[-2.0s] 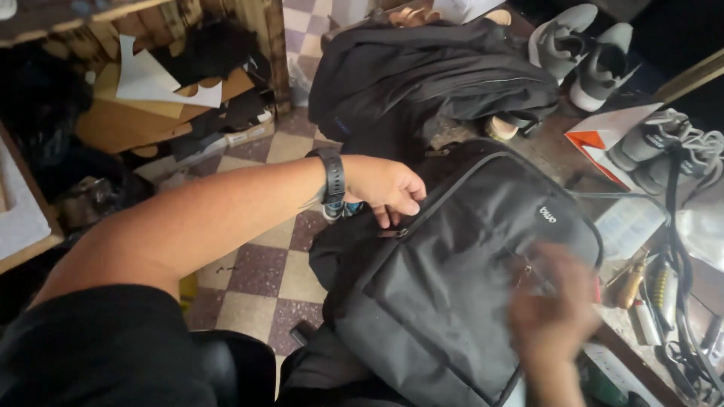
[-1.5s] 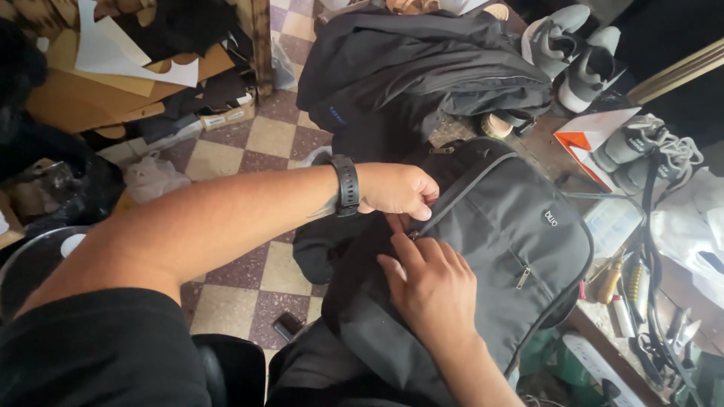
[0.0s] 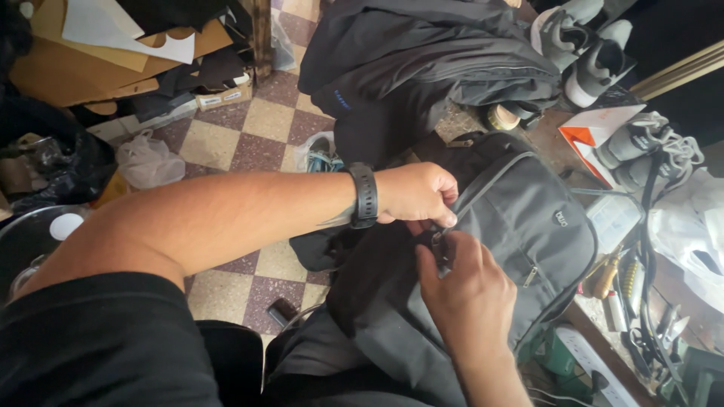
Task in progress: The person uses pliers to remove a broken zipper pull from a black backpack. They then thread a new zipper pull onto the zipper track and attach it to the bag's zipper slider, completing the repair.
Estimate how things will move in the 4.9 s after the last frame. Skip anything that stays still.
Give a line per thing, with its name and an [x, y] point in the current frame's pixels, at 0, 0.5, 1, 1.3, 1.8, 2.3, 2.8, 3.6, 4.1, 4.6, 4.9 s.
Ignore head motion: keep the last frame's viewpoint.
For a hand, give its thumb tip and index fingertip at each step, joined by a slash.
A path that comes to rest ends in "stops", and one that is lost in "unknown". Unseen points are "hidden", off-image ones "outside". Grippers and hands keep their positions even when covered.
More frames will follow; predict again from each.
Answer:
black backpack: [464, 266] [464, 269] [464, 273] [466, 263] [491, 271] [493, 274] [484, 271] [493, 292] [499, 290] stops
black zipper strip: hidden hidden [457, 219] [491, 189] [595, 160] [611, 174] [626, 188] [636, 277] [614, 281] [599, 280] [596, 278]
left hand: [456, 222]/[446, 214] [429, 231]/[454, 220] [441, 251]/[450, 226] [438, 251]/[440, 235] [613, 176]/[598, 160] [589, 171]/[580, 163] [582, 187]/[609, 152] [674, 248]/[671, 250] [652, 232]/[643, 234] [643, 225]/[635, 228] [630, 217]/[624, 221]
right hand: [427, 253]/[452, 244] [451, 238]/[453, 236] [503, 206]/[507, 205] [569, 152]/[575, 152] [623, 154]/[614, 172] [673, 205]/[658, 212] [678, 267]/[665, 266] [617, 306]/[608, 314] [564, 342]/[564, 357] [538, 355]/[537, 371] [537, 360]/[534, 377]

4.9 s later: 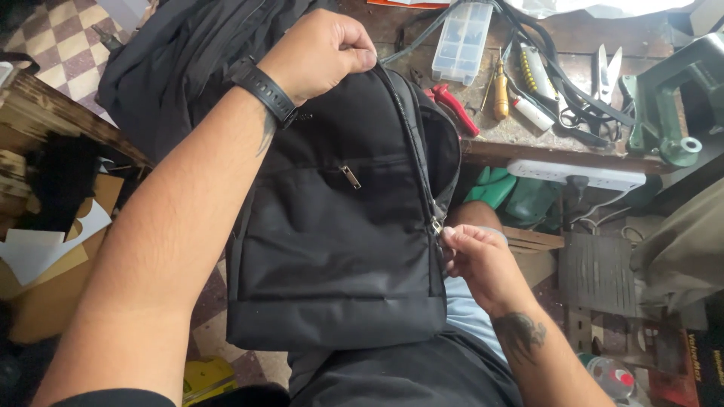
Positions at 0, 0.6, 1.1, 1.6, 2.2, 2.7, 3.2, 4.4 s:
black backpack: [343, 215] [339, 216] [331, 217] [326, 219] [331, 208] stops
black zipper strip: [412, 130] [419, 129] [421, 124] [420, 128] [396, 96] [399, 101] [404, 109] [409, 108]
left hand: [374, 58]/[374, 66] [383, 59]/[384, 61] [379, 50]/[396, 43] [388, 53]/[402, 44] [427, 222]/[422, 217] [423, 224]/[424, 223] [424, 216]/[421, 213] [427, 218]/[421, 216]
right hand: [445, 233]/[450, 250] [440, 233]/[438, 236] [440, 231]/[440, 240] [438, 219]/[443, 233] [443, 236]/[437, 244] [451, 229]/[446, 220] [430, 231]/[433, 223] [429, 229]/[427, 231]

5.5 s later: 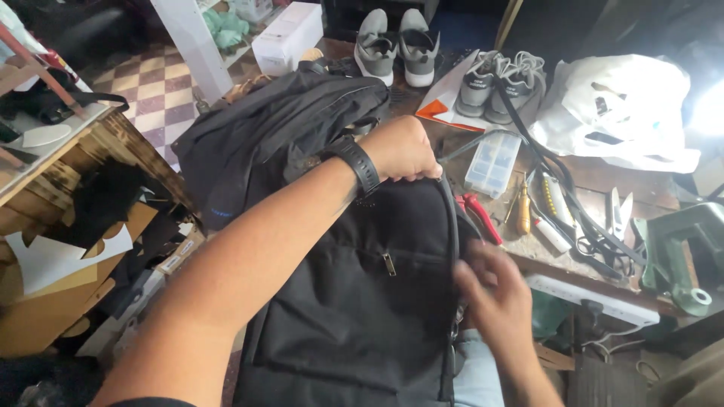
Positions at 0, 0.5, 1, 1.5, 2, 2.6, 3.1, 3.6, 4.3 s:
black backpack: [356, 294] [353, 298] [349, 302] [349, 302] [349, 296] [343, 286] [291, 307] [299, 301] [312, 296]
black zipper strip: [452, 220] [433, 184] [433, 192] [423, 188] [403, 182] [382, 177] [294, 178] [304, 185] [304, 220]
left hand: [432, 174]/[419, 177] [421, 173]/[414, 177] [410, 183]/[403, 187] [386, 176]/[381, 177] [342, 167]/[332, 175] [279, 170]/[271, 183] [286, 181]/[286, 193] [287, 203]/[289, 214] [258, 296]/[245, 324]
right hand: [455, 270]/[468, 251] [427, 192]/[429, 189] [429, 199]/[428, 207] [432, 201]/[430, 205] [456, 203]/[458, 211] [480, 204]/[464, 192] [293, 181]/[288, 162] [315, 171]/[311, 167] [366, 150]/[359, 146]

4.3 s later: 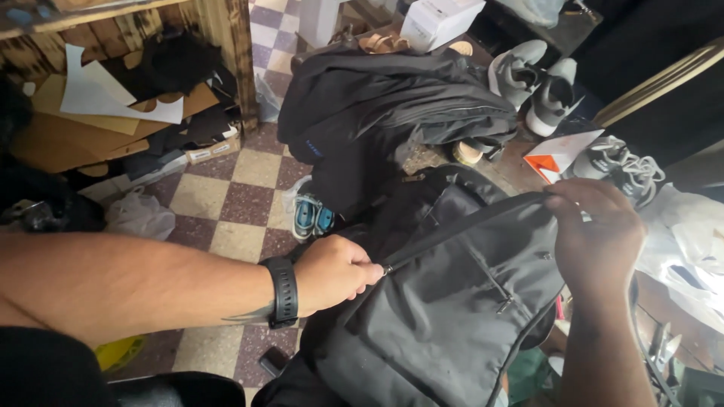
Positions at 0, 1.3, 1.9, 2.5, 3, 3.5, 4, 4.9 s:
black backpack: [436, 300] [446, 308] [466, 310] [485, 320] [463, 311] [431, 297] [424, 291] [420, 300]
black zipper strip: [464, 226] [555, 223] [582, 243] [567, 253] hidden hidden hidden [434, 226]
left hand: [379, 270]/[360, 291] [535, 213]/[540, 205] [526, 191]/[524, 163] [501, 178]/[510, 157] [438, 214]/[443, 213] [403, 244]/[384, 237] [387, 256]/[385, 248] [385, 283]/[388, 266]
right hand: [558, 196]/[553, 189] [551, 234]/[561, 201] [651, 310]/[616, 287] [641, 333]/[633, 322] [632, 296]/[629, 285] [350, 291]/[365, 268] [392, 272]/[393, 266] [497, 190]/[502, 189]

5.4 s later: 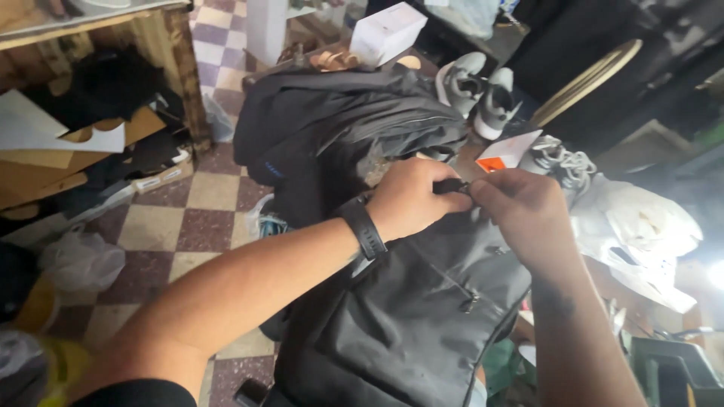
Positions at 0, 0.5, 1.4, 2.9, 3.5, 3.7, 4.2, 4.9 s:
black backpack: [402, 311] [414, 311] [429, 311] [440, 334] [448, 335] [446, 330] [421, 318] [414, 306]
black zipper strip: [452, 185] [477, 198] [535, 234] [527, 305] [519, 306] [512, 305] [507, 312] [501, 291]
left hand: [471, 206]/[458, 188] [466, 213]/[452, 206] [497, 208]/[501, 204] [546, 244]/[539, 247] [545, 236]/[541, 240] [533, 228]/[527, 234] [514, 256]/[532, 259] [476, 368]/[470, 366]
right hand: [474, 187]/[475, 190] [526, 206]/[522, 210] [583, 273]/[576, 271] [487, 400]/outside [472, 399]/outside [474, 397]/outside [467, 396]/outside [469, 391]/outside

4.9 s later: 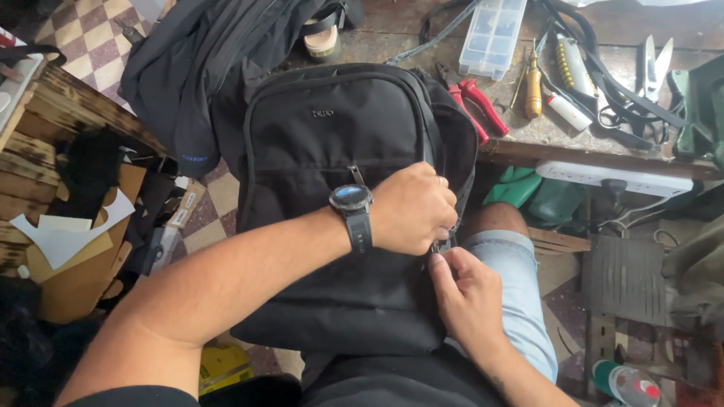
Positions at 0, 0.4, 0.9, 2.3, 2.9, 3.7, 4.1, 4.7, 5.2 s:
black backpack: [343, 209] [346, 212] [348, 212] [343, 210] [333, 226] [329, 225] [311, 222] [311, 215] [311, 215]
black zipper strip: [432, 136] [437, 138] [438, 144] [448, 162] [339, 130] [381, 205] [365, 168] [374, 162] [387, 209]
left hand: [441, 231]/[435, 232] [438, 231]/[435, 236] [422, 228]/[427, 239] [425, 232]/[421, 235] [308, 231]/[313, 247] [373, 269]/[364, 270] [347, 262]/[365, 258] [375, 250]/[380, 245] [349, 143]/[370, 139]
right hand: [438, 258]/[440, 280] [438, 259]/[458, 283] [442, 260]/[457, 285] [442, 250]/[432, 236] [365, 250]/[364, 251] [408, 206]/[392, 178] [388, 196]/[391, 170] [401, 183]/[397, 156] [451, 290]/[455, 287]

